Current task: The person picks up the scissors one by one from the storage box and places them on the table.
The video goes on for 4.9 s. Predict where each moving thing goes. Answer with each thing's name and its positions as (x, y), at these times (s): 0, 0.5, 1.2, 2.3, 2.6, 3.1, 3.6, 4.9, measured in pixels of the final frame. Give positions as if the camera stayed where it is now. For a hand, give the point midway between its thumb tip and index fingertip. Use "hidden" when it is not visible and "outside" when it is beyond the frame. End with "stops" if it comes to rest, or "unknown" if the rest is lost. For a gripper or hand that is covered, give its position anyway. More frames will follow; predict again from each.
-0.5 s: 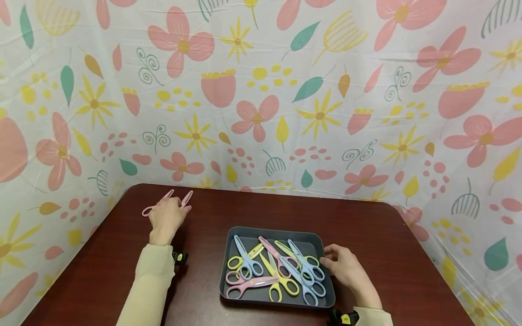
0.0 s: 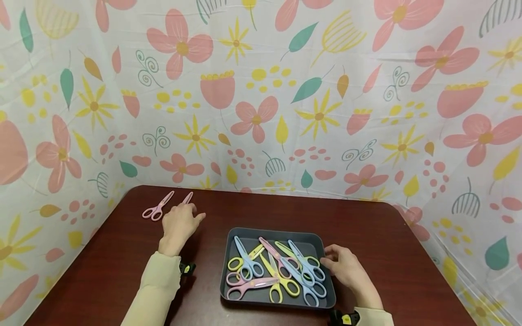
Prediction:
left hand: (208, 214) (223, 218) (244, 233) (255, 262) (250, 276) (247, 290) (244, 291) (243, 289)

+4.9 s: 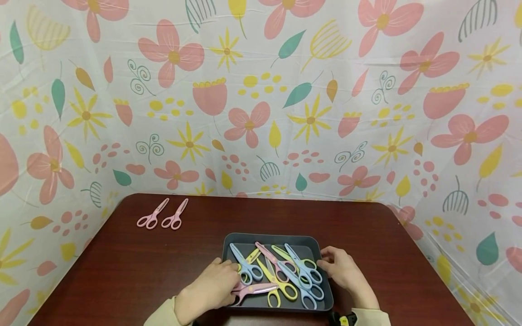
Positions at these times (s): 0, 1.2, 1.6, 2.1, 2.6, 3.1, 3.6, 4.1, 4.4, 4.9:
pink scissors: (248, 291) (244, 281) (243, 270) (231, 249) (222, 233) (214, 220) (206, 212) (200, 210) stops
left hand: (239, 294) (238, 286) (237, 278) (227, 259) (221, 241) (217, 231) (212, 223) (208, 219) (209, 220) (205, 223)

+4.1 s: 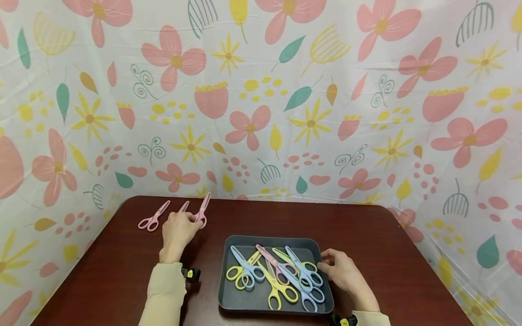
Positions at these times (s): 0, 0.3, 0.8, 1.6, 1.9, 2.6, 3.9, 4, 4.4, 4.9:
left hand: (209, 221) (210, 222) (206, 225) (205, 229) (205, 229) (205, 229) (210, 219) (212, 219) (222, 223) (241, 235)

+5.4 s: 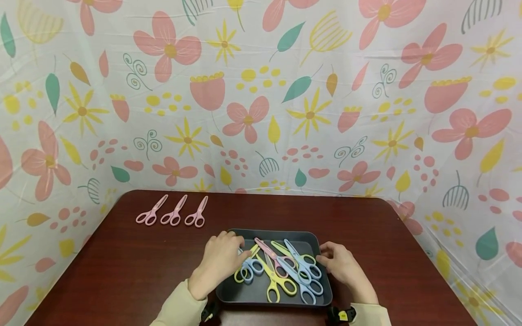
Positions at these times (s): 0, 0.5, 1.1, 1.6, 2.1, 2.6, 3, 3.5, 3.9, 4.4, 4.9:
light blue scissors: (247, 262) (246, 261) (245, 260) (245, 260) (249, 262) (248, 260) (248, 258) (248, 248) (251, 236) (245, 222) (239, 215)
left hand: (256, 252) (258, 268) (257, 269) (258, 271) (253, 276) (254, 273) (250, 269) (250, 261) (252, 251) (247, 234) (243, 227)

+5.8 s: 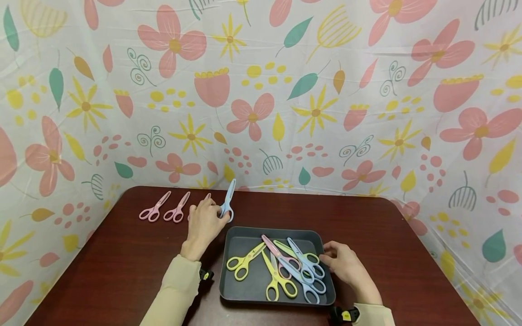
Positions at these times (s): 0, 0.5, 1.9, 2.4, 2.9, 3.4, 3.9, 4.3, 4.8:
left hand: (234, 216) (232, 219) (228, 219) (228, 219) (229, 220) (230, 216) (234, 214) (237, 221) (247, 245)

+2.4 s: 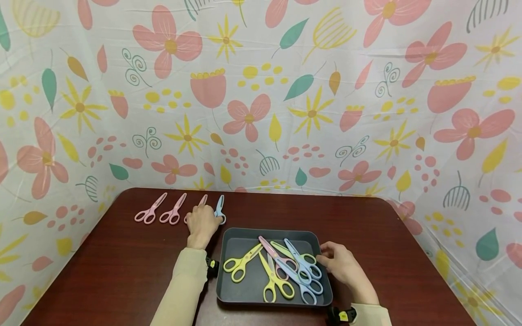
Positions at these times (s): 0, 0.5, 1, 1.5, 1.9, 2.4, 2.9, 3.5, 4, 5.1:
left hand: (225, 221) (226, 221) (226, 218) (231, 215) (234, 222) (244, 246) (242, 265) (245, 272) (244, 271) (241, 270)

